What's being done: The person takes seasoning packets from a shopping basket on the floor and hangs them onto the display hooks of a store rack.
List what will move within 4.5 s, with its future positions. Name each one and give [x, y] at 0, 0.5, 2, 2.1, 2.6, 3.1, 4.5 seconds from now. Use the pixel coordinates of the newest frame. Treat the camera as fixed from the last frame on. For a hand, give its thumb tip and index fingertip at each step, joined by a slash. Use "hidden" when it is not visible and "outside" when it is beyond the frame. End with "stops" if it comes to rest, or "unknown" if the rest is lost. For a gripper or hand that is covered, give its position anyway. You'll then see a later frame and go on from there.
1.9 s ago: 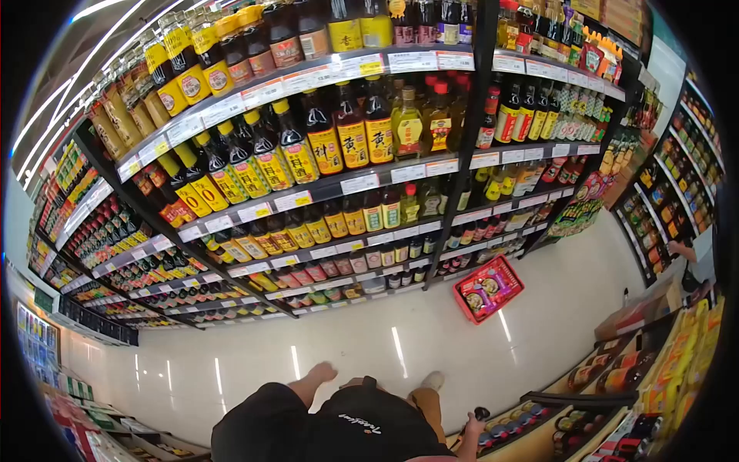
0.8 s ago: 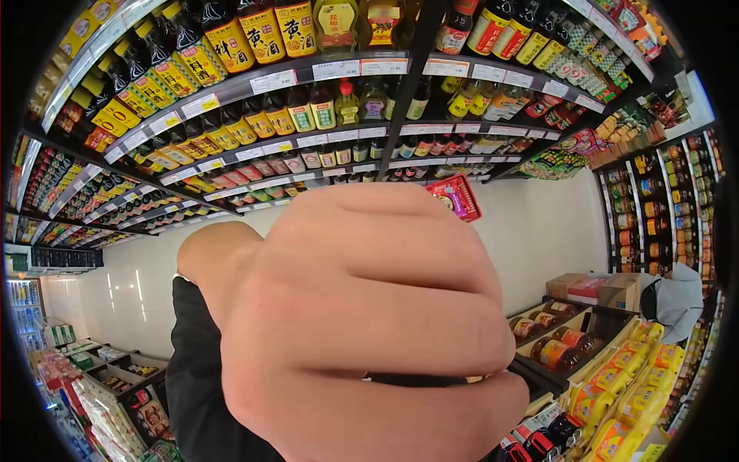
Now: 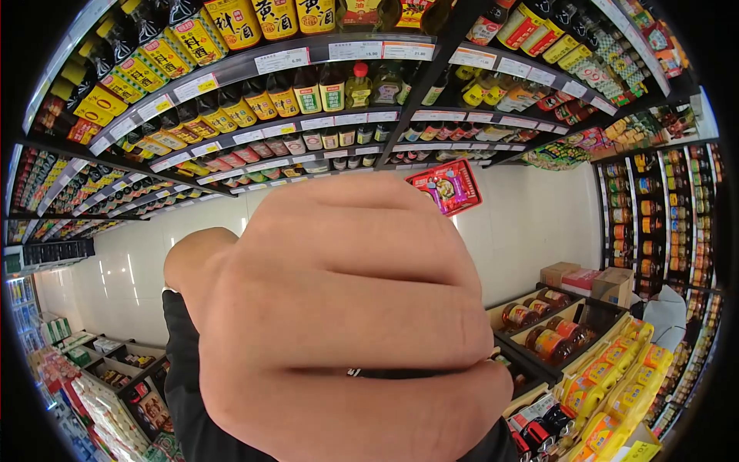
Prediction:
black corded handheld device: hidden [447, 301] [449, 327] [462, 323] [471, 337] [499, 315] [596, 196]
left hand: outside/[463, 371] outside/[337, 375] [339, 228]/[327, 226] [384, 213]/[374, 212] [405, 251]/[392, 246] [455, 223]/[443, 220] [566, 218]/[563, 216]
right hand: [445, 292]/[449, 297] [436, 300]/[439, 305] [440, 325]/[443, 328] [454, 321]/[455, 326] [464, 334]/[465, 338] [494, 312]/[492, 319] [594, 205]/[593, 201]

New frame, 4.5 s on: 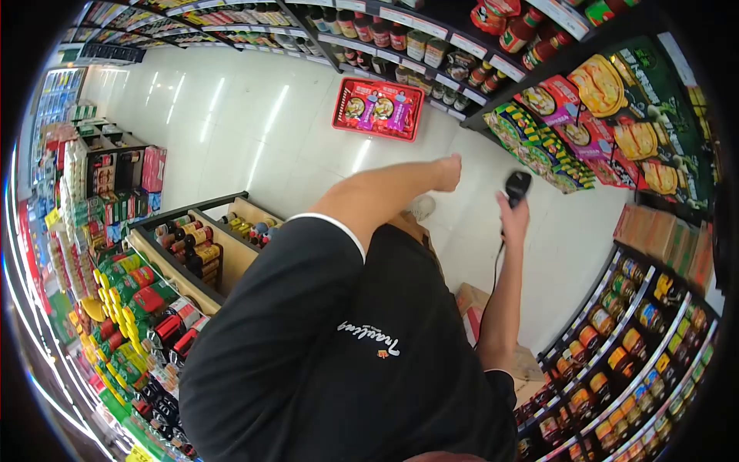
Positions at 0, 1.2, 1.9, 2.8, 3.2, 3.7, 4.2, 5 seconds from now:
black corded handheld device: [516, 188] hidden [373, 187] [373, 224] [368, 199] hidden hidden hidden
left hand: [441, 182]/[440, 178] [287, 236]/[290, 240] [274, 209]/[276, 212] [264, 187]/[265, 191] [265, 198]/[266, 201] [274, 200]/[274, 202] [280, 166]/[281, 168] [287, 173]/[287, 176]
right hand: [499, 194]/[509, 195] [432, 208]/[447, 199] [359, 192]/[387, 204] [371, 240]/[379, 216] [370, 215]/[366, 186] [382, 224]/[391, 209] [389, 226]/[392, 225] [412, 234]/[422, 239]

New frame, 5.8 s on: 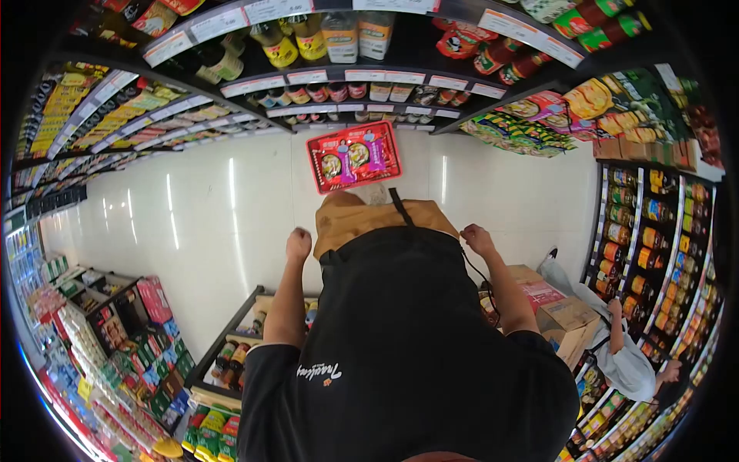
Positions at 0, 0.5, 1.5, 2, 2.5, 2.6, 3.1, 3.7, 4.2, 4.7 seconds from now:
left hand: [305, 233]/[306, 235] [310, 216]/[312, 217] [289, 240]/[288, 243] [313, 248]/[307, 248] [333, 256]/[326, 256] [329, 258]/[324, 259] [322, 250]/[319, 250] [320, 261]/[319, 262] [321, 256]/[319, 257] [342, 257]/[342, 258]
right hand: [461, 232]/[466, 231] [456, 221]/[461, 218] [438, 204]/[445, 198] [440, 177]/[444, 171] [431, 180]/[435, 175] [426, 180]/[430, 175] [412, 188]/[414, 186] outside/[314, 446] [382, 195]/[383, 192] [471, 196]/[480, 201]

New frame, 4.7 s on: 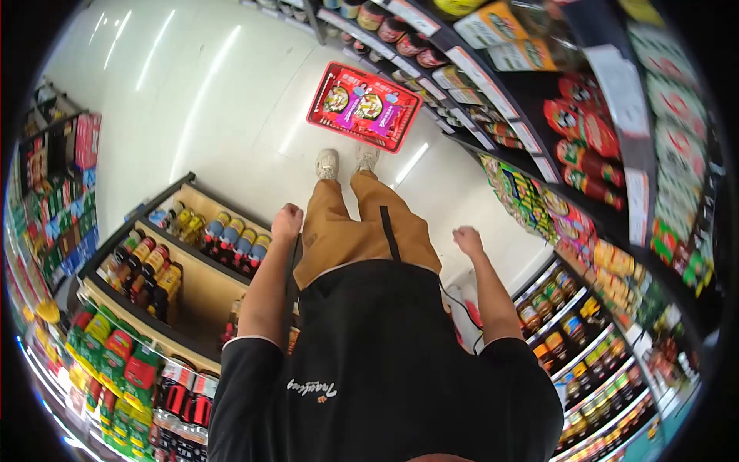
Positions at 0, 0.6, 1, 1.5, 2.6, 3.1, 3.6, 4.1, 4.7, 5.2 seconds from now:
red and purple seasoning packet: [379, 110] [379, 110] [377, 106] [359, 96] [366, 115] [384, 115] [446, 186] [502, 249] [536, 273] [559, 291]
left hand: [299, 211]/[297, 210] [342, 220]/[329, 213] [342, 213]/[330, 208] [339, 211]/[327, 205] [312, 119]/[333, 124] [316, 174]/[321, 161] [406, 246]/[403, 228] [489, 280]/[487, 251] [502, 284]/[495, 276] [319, 276]/[314, 279]
right hand: [454, 230]/[458, 238] [405, 147]/[405, 147] [387, 119]/[389, 122] [361, 110]/[363, 112] [386, 144]/[381, 139] [380, 179]/[383, 151] [442, 233]/[440, 202] [506, 300]/[503, 280] [547, 291]/[541, 279] [560, 296]/[558, 289]

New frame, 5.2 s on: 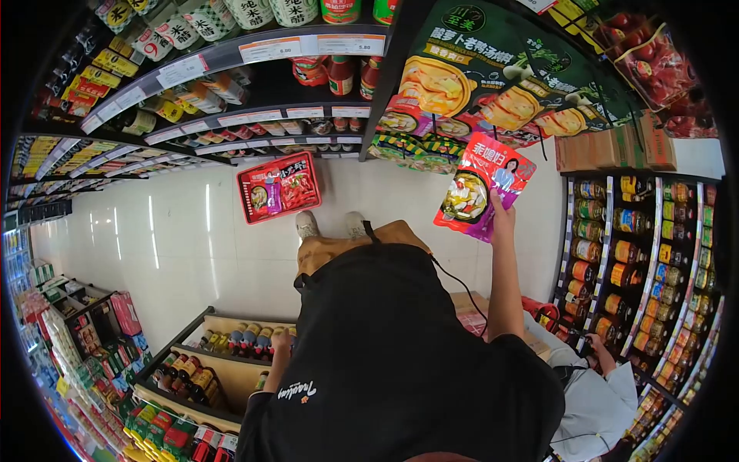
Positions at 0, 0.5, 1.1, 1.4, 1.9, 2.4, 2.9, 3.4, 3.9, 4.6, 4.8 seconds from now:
red and purple seasoning packet: [483, 187] [479, 181] [477, 179] [475, 175] [473, 151] [414, 115] stops
left hand: [289, 327]/[290, 332] [278, 257]/[279, 258] [285, 288]/[288, 292] [289, 280]/[290, 283] [290, 283]/[290, 286] [289, 306]/[290, 310] [280, 308]/[282, 311] [287, 278]/[290, 282] [329, 264]/[318, 268] [353, 261]/[333, 263] unknown
right hand: [495, 191]/[492, 187] [491, 181]/[488, 179] [489, 179]/[485, 176] [487, 175]/[484, 174] [484, 156]/[481, 153] [447, 188]/[449, 193] [337, 195]/[341, 186] [327, 202]/[333, 194] [301, 204]/[305, 198] [313, 192]/[312, 191] [310, 195]/[311, 193]

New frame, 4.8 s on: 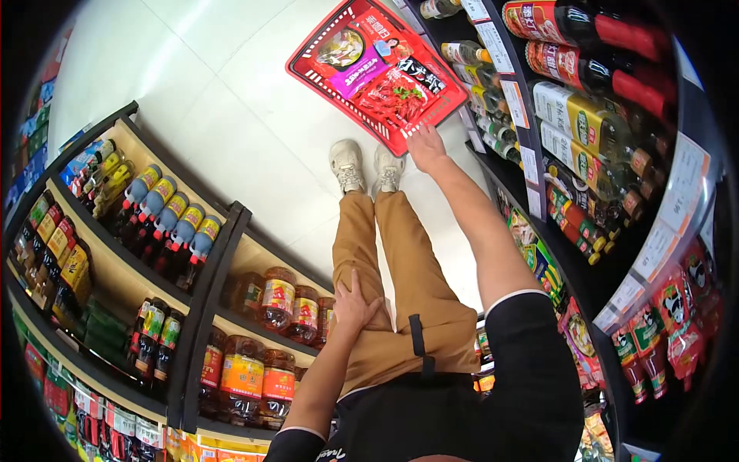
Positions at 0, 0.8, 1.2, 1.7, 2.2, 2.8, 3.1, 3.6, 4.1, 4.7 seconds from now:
red shopping basket: [376, 73] [390, 104] [413, 153] [427, 195] stops
red and purple seasoning packet: [354, 51] [354, 51] [354, 51] [354, 51] [354, 51] [354, 51] [354, 51] [416, 186] [421, 204] [388, 285]
right hand: [413, 147]/[414, 143] [400, 188]/[409, 173] [418, 232]/[429, 223] [428, 269]/[436, 258] [439, 297]/[441, 295] [430, 295]/[431, 293] [426, 273]/[427, 272] [413, 207]/[408, 208] [423, 230]/[420, 225] [444, 392]/[440, 379]

